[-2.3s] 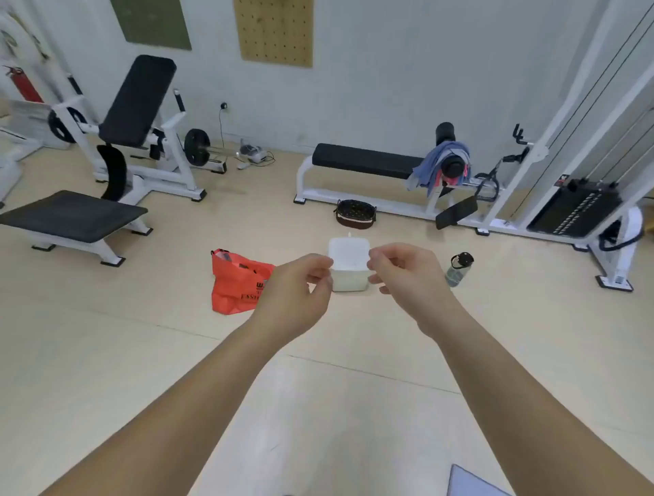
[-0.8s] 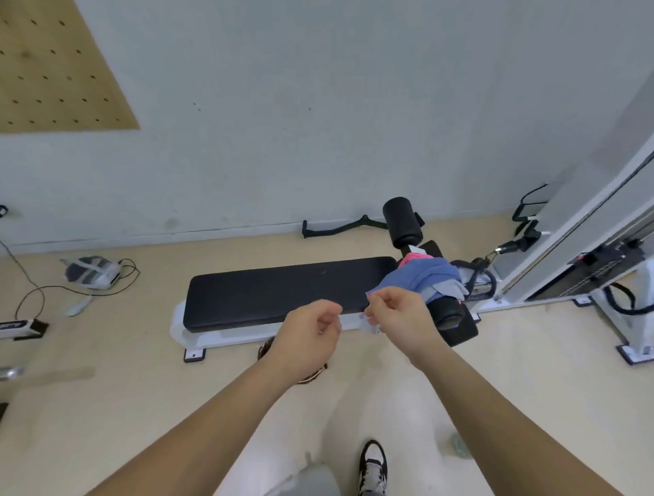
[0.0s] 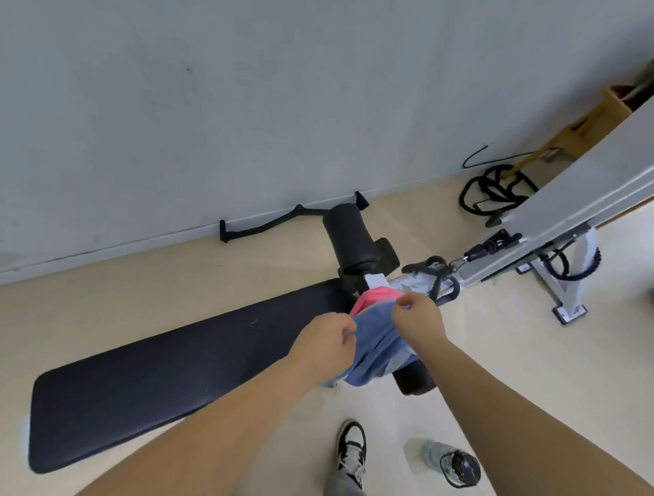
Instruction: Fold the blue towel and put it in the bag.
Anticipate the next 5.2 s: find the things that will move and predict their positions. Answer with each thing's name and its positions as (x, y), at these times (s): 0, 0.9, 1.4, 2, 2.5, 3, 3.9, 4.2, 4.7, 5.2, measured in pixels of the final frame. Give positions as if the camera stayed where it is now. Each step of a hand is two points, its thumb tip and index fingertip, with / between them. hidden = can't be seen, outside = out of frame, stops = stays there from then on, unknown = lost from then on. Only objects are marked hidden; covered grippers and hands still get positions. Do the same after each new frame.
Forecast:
blue towel: (376, 335) (390, 319) (262, 362) (233, 387) (227, 385) (214, 410) (213, 374) (218, 362) (215, 363) (229, 366)
left hand: (342, 339)/(339, 347) (372, 285)/(368, 293) (281, 310)/(276, 309) (214, 353)/(207, 368) (198, 393)/(189, 401) (142, 421)/(127, 446) (110, 389)/(114, 396) (139, 346)/(130, 363) (125, 366)/(113, 358) (113, 403)/(109, 411)
right hand: (398, 311)/(395, 309) (411, 342)/(418, 342) (282, 318)/(264, 300) (227, 372)/(235, 366) (231, 379)/(229, 379) (236, 433)/(254, 409) (290, 324)/(287, 325) (283, 304)/(286, 307) (220, 334)/(218, 320) (175, 388)/(178, 359)

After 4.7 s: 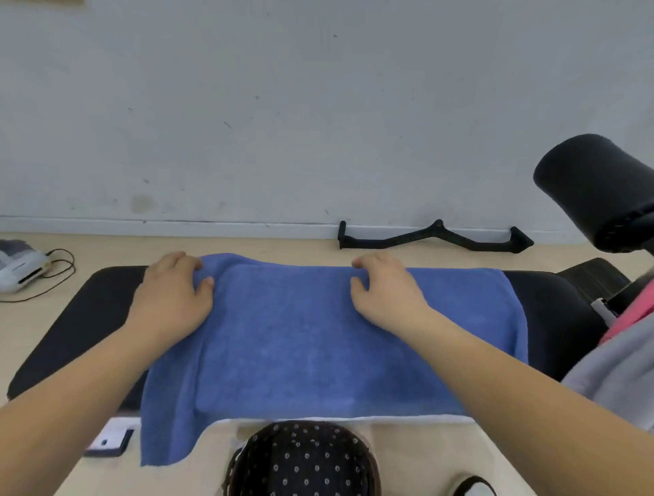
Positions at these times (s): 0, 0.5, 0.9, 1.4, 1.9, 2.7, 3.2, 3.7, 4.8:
blue towel: (327, 343) (357, 345) (341, 344) (310, 340) (303, 343) (319, 357) (312, 344) (345, 335) (286, 370)
left hand: (208, 283)/(197, 271) (169, 327)/(157, 339) (174, 310)/(162, 275) (300, 324)/(285, 289) (409, 372)/(393, 325) (578, 424)/(530, 357) (498, 344)/(481, 378) (532, 349)/(554, 367) (227, 368)/(225, 365)
right hand: (359, 280)/(356, 263) (266, 342)/(282, 301) (249, 338)/(268, 298) (373, 320)/(399, 292) (499, 331)/(522, 342) (507, 325)/(509, 318) (483, 294)/(475, 297) (503, 244)/(494, 254) (264, 236)/(259, 239)

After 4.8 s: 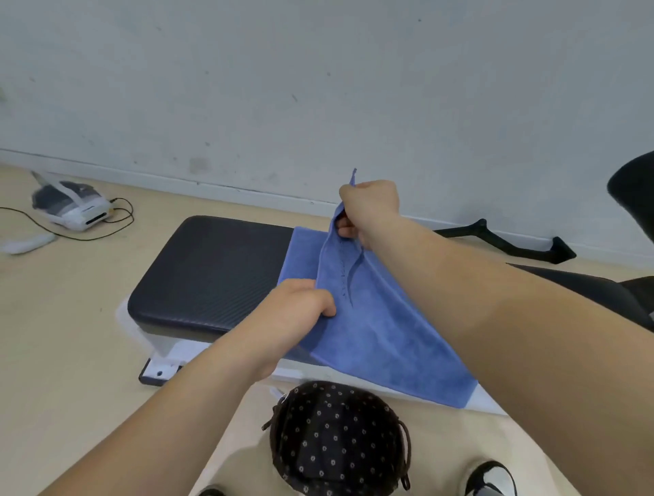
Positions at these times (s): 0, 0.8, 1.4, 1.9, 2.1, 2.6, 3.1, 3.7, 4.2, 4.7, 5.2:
blue towel: (373, 322) (378, 313) (414, 332) (412, 336) (411, 332) (409, 330) (396, 329) (402, 330) (431, 347) (406, 400) (402, 359)
left hand: (328, 311)/(328, 308) (307, 309)/(278, 303) (345, 281)/(339, 270) (322, 290)/(310, 294) (310, 291)/(306, 293) (309, 288)/(306, 290) (292, 284)/(290, 288) (303, 294)/(300, 296) (323, 279)/(336, 281) (340, 288)/(323, 308) (336, 283)/(316, 311)
right hand: (351, 204)/(352, 205) (424, 248)/(430, 254) (523, 379)/(538, 384) (425, 262)/(417, 256) (425, 266)/(427, 260) (427, 251)/(441, 258) (417, 243)/(424, 248) (413, 248)/(421, 248) (500, 292)/(492, 277) (516, 346)/(516, 349) (518, 332)/(514, 327)

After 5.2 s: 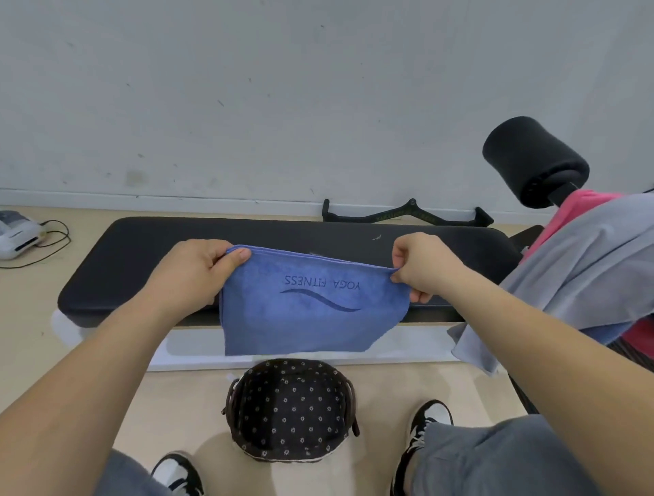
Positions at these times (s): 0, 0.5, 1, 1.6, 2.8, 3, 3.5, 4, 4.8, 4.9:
blue towel: (307, 304) (307, 309) (321, 293) (320, 280) (325, 272) (320, 265) (315, 269) (323, 290) (317, 270) (317, 272)
left hand: (242, 249)/(229, 275) (227, 251)/(238, 265) (249, 230)/(258, 236) (256, 236)/(258, 226) (243, 299)/(272, 294) (251, 304)/(265, 275) (247, 297)/(235, 302) (240, 270)/(257, 276) (245, 240)/(240, 254) (252, 244)/(241, 255)
right hand: (405, 272)/(401, 268) (398, 268)/(397, 272) (384, 232)/(385, 225) (348, 238)/(345, 225) (276, 354)/(285, 292) (326, 318)/(307, 294) (407, 309)/(393, 309) (416, 298)/(432, 293) (386, 239)/(392, 250) (382, 241)/(386, 248)

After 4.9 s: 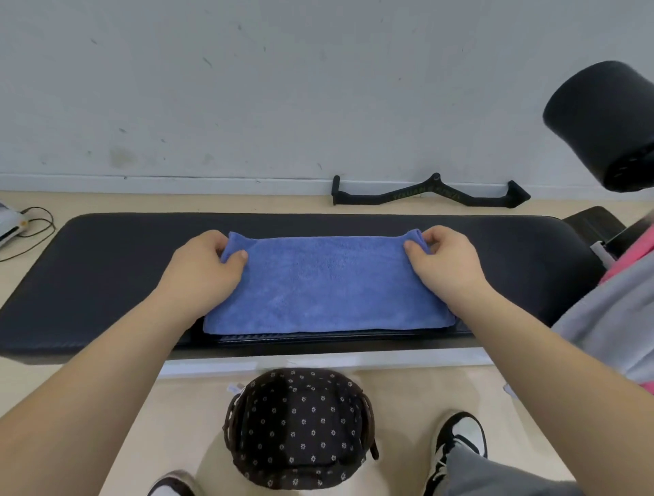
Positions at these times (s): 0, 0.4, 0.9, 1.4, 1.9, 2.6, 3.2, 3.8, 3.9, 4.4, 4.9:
blue towel: (327, 284) (320, 287) (307, 289) (272, 295) (349, 304) (341, 296) (315, 297) (343, 289) (352, 288) (352, 293) (294, 439)
left hand: (241, 250)/(228, 264) (258, 277)/(239, 279) (248, 276)/(245, 262) (204, 240)/(213, 236) (348, 246)/(339, 234) (317, 279)/(285, 263) (292, 267)/(278, 271) (356, 255)/(344, 261) (374, 262)/(358, 264) (368, 281)/(328, 249) (299, 405)/(313, 364)
right hand: (413, 241)/(417, 250) (327, 294)/(337, 249) (316, 306)/(323, 249) (259, 326)/(274, 264) (387, 254)/(375, 283) (376, 259)/(384, 269) (319, 317)/(330, 249) (350, 293)/(357, 293) (366, 293)/(370, 297) (370, 264)/(374, 283) (307, 367)/(303, 396)

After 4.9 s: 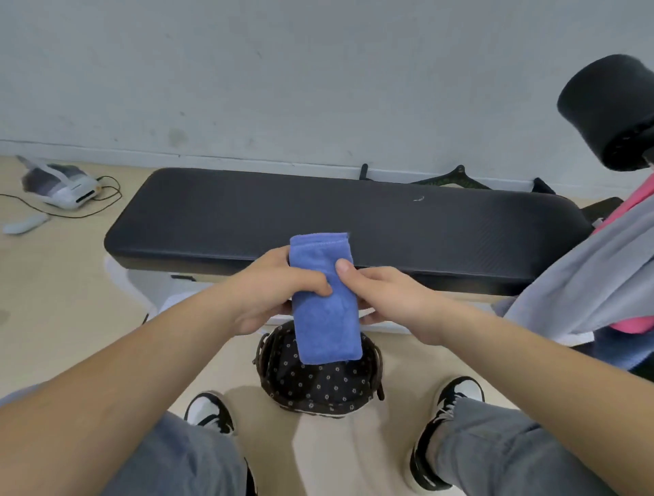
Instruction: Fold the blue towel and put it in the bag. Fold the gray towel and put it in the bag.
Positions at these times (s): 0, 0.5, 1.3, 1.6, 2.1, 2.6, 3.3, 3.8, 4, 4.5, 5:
blue towel: (325, 299) (292, 343) (300, 358) (292, 347) (292, 348) (298, 365) stops
gray towel: (588, 281) (588, 281) (588, 281) (588, 281) (588, 281) (588, 281) (588, 281) outside outside (498, 216) (371, 256)
left hand: (327, 291)/(339, 269) (292, 320)/(292, 316) (278, 349)/(282, 340) (290, 374)/(295, 363) (290, 382)/(304, 356) (328, 329)/(337, 333) (601, 223)/(610, 228) outside (612, 112)/(624, 122) (523, 106)/(501, 124) (355, 275)/(346, 257)
right hand: (336, 262)/(330, 294) (298, 353)/(297, 348) (304, 383)/(302, 378) (294, 380)/(294, 375) (321, 365)/(313, 368) (348, 327)/(346, 334) (632, 158)/(613, 147) outside outside (545, 191)/(546, 155) (425, 234)/(406, 220)

